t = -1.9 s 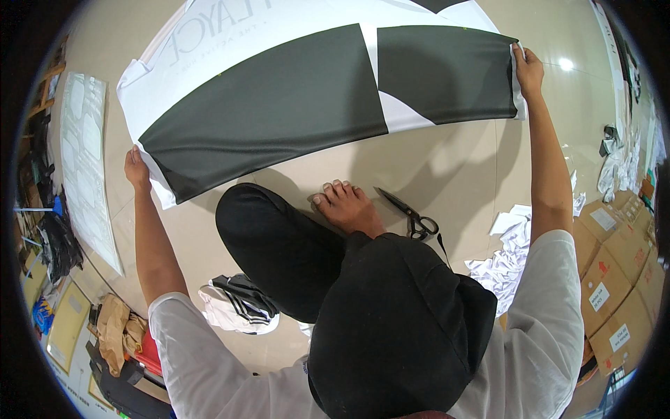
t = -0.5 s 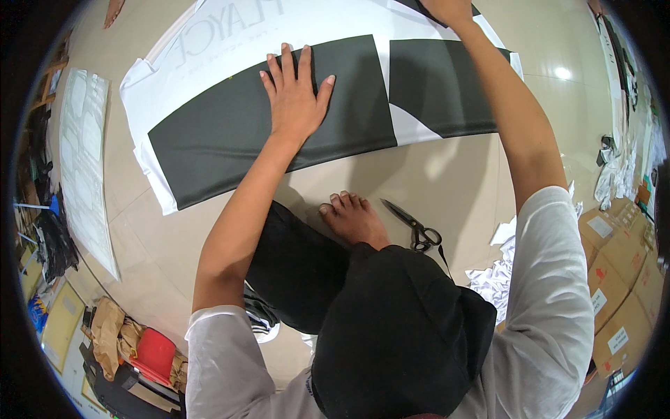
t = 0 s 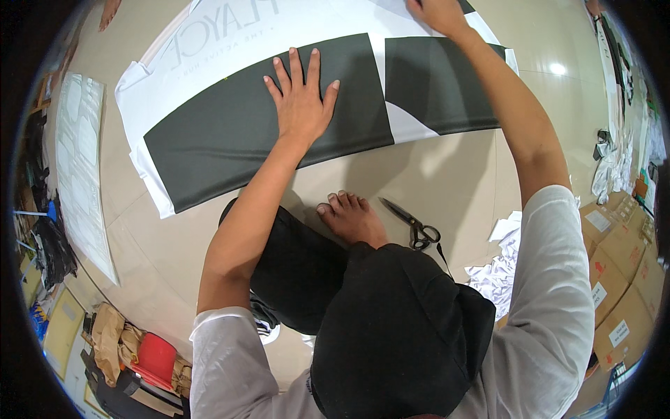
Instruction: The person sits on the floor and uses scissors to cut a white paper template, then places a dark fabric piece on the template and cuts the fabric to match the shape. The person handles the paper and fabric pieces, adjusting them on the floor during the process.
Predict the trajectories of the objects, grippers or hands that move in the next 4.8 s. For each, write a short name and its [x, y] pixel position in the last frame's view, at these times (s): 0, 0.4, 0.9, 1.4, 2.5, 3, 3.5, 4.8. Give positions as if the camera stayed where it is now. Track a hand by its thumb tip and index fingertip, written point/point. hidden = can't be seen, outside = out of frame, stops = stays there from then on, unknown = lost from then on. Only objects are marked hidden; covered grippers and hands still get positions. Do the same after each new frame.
black scissors: [414, 223] [414, 223] [414, 223] [414, 220] [410, 197] [405, 181] [404, 178] [404, 176]
left hand: [336, 83]/[315, 52] [340, 82]/[318, 50] [352, 95]/[332, 60] unknown
right hand: outside outside [434, 223]/[440, 215] [422, 243]/[427, 230] [404, 204]/[403, 214] [396, 192]/[400, 205] [396, 189]/[400, 201] [395, 188]/[398, 199]

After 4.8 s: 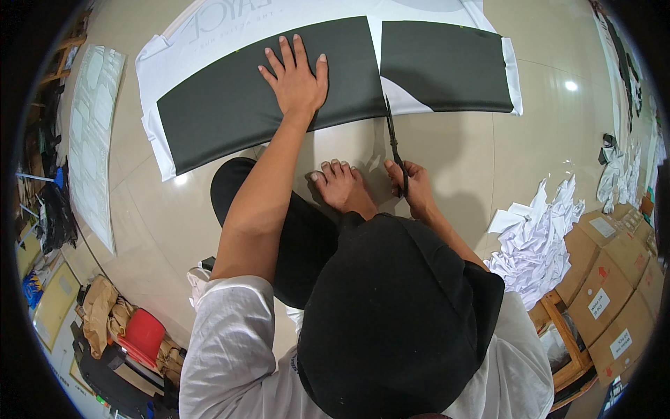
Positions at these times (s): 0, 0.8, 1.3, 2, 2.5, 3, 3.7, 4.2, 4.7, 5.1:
black scissors: [395, 147] [395, 149] [395, 150] [395, 147] [393, 137] [393, 137] [393, 127] [392, 123] [392, 124] [391, 116]
right hand: [387, 162]/[391, 176] [387, 165]/[391, 177] [387, 167]/[392, 181] [388, 165]/[392, 177] [385, 154]/[389, 167] [386, 156]/[391, 169] [385, 144]/[389, 157] [384, 142]/[388, 154] [384, 144]/[390, 155] [383, 132]/[389, 145]

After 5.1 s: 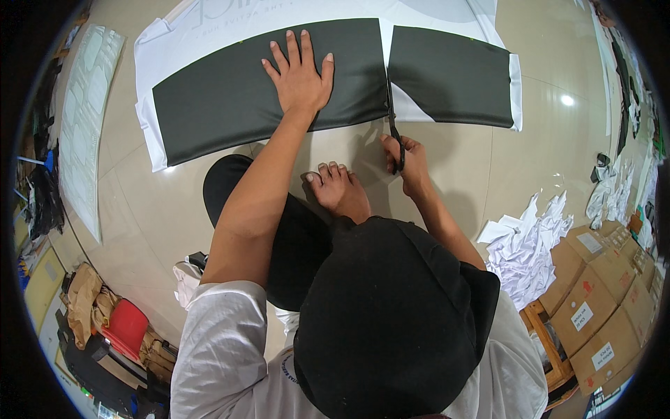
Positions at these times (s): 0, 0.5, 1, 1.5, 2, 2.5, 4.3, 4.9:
black scissors: [393, 122] [392, 120] [392, 111] [391, 107] [390, 102] [390, 96] [389, 74] [388, 64]
right hand: [383, 138]/[388, 151] [381, 137]/[387, 150] [383, 126]/[388, 142] [380, 124]/[387, 136] [381, 115]/[387, 131] [380, 110]/[386, 122] [378, 88]/[384, 100] [378, 76]/[386, 91]

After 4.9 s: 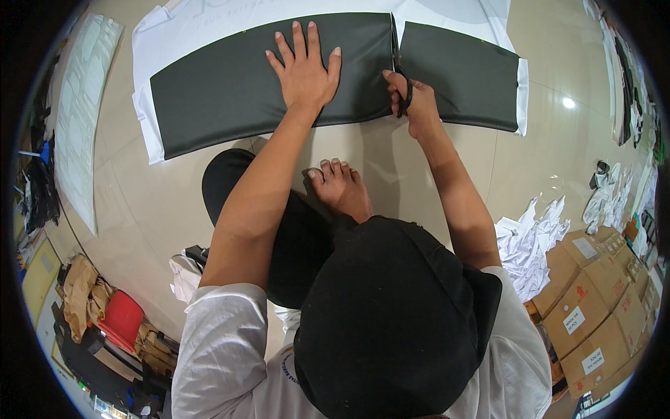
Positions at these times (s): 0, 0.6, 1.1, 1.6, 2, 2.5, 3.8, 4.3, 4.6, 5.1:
black scissors: [397, 61] [396, 61] [397, 61] [397, 57] [397, 57] [403, 56] [431, 34] [431, 34] [430, 36] [420, 30]
right hand: [386, 73]/[393, 88] [384, 74]/[392, 87] [384, 78]/[394, 89] [386, 71]/[392, 83] [384, 72]/[391, 83] [401, 65]/[406, 81] [441, 50]/[455, 57] [442, 51]/[456, 57] [439, 55]/[454, 62] [428, 44]/[445, 55]

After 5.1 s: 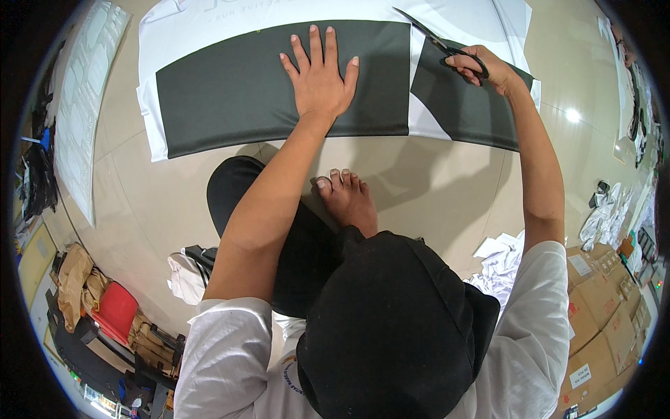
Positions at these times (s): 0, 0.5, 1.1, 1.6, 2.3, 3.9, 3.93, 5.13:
black scissors: [440, 44] [436, 47] [433, 49] [425, 42] [415, 41] [401, 28] [401, 27] [389, 11]
right hand: [446, 60]/[462, 71] [441, 63]/[457, 74] [437, 68]/[453, 79] [426, 56]/[443, 71] [414, 59]/[428, 71] [395, 42]/[405, 58] [394, 40]/[404, 56] [377, 21]/[385, 35]

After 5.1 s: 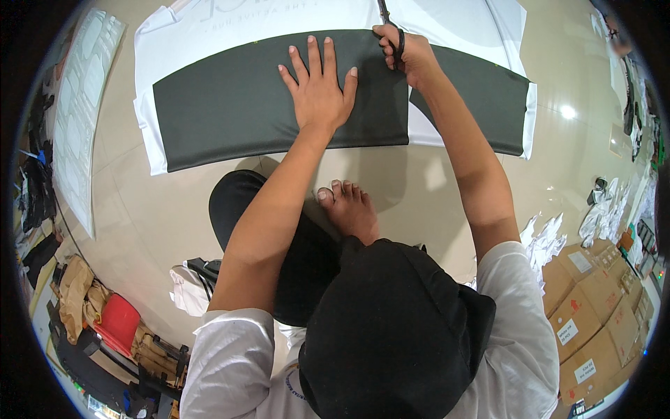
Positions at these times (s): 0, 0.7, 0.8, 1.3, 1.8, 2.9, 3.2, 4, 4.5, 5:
black scissors: [386, 19] [382, 14] [381, 14] [379, 13] [379, 9] [379, 10] [374, 8] stops
right hand: [375, 30]/[383, 44] [370, 20]/[375, 35] [366, 20]/[376, 32] [364, 20]/[368, 33] [364, 10]/[370, 24] [359, 1]/[366, 15] outside/[367, 2] outside stops

